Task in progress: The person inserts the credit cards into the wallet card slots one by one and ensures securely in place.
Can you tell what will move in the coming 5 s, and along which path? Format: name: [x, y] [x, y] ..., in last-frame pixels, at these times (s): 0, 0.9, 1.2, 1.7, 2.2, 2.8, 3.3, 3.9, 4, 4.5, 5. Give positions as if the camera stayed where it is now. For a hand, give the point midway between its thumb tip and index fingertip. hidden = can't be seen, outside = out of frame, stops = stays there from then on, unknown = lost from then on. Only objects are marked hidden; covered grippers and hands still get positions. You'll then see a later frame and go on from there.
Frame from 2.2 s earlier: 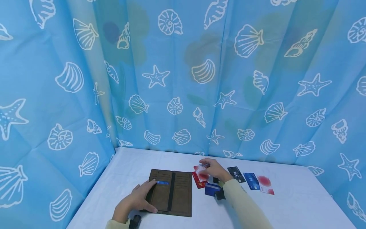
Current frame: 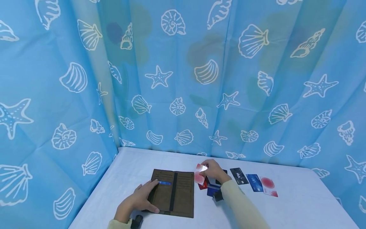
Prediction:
white card with pink circles: [201, 174] [202, 167] [202, 167] [203, 165] [206, 163] [206, 162] [201, 160] [194, 161] [193, 162] [185, 162] [179, 164]
right hand: [203, 168] [203, 161] [202, 162] [204, 159] [208, 157] [208, 156] [203, 154] [195, 154] [195, 155] [189, 156] [184, 158]

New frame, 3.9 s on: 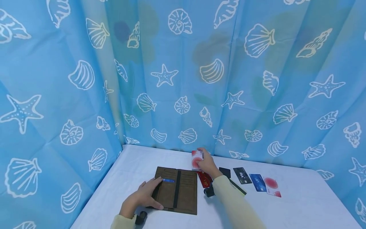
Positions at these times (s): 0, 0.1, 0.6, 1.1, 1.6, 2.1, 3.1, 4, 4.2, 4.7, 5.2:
white card with pink circles: [197, 160] [196, 161] [188, 161] [183, 162] [177, 167] [174, 169] [171, 170] [171, 173] stops
right hand: [199, 153] [198, 153] [193, 155] [188, 157] [183, 160] [181, 161] [178, 163] [176, 166] [176, 167] [176, 168] [175, 171]

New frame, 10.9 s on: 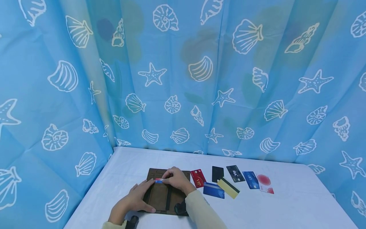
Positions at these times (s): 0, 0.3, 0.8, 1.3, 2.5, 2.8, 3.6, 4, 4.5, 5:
right hand: [166, 177] [166, 177] [166, 177] [166, 177] [165, 177] [166, 178] [182, 165] [189, 164] [193, 164] [196, 163]

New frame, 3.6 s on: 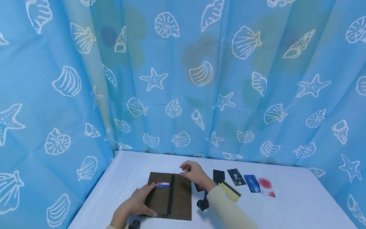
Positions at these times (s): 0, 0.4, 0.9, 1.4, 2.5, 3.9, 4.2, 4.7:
right hand: [183, 168] [190, 167] [194, 167] [197, 166] [198, 172] stops

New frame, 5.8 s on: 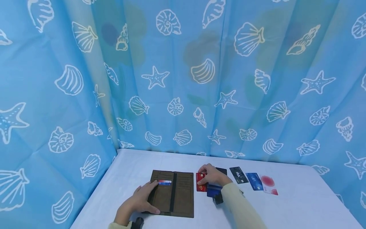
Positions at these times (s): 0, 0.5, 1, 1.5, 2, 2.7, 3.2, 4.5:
red VIP card: [202, 182] [202, 182] [202, 182] [202, 182] [202, 179] [206, 169] [200, 162] [180, 164]
right hand: [202, 175] [202, 174] [202, 174] [202, 174] [202, 171] [208, 160] [203, 155] [183, 157]

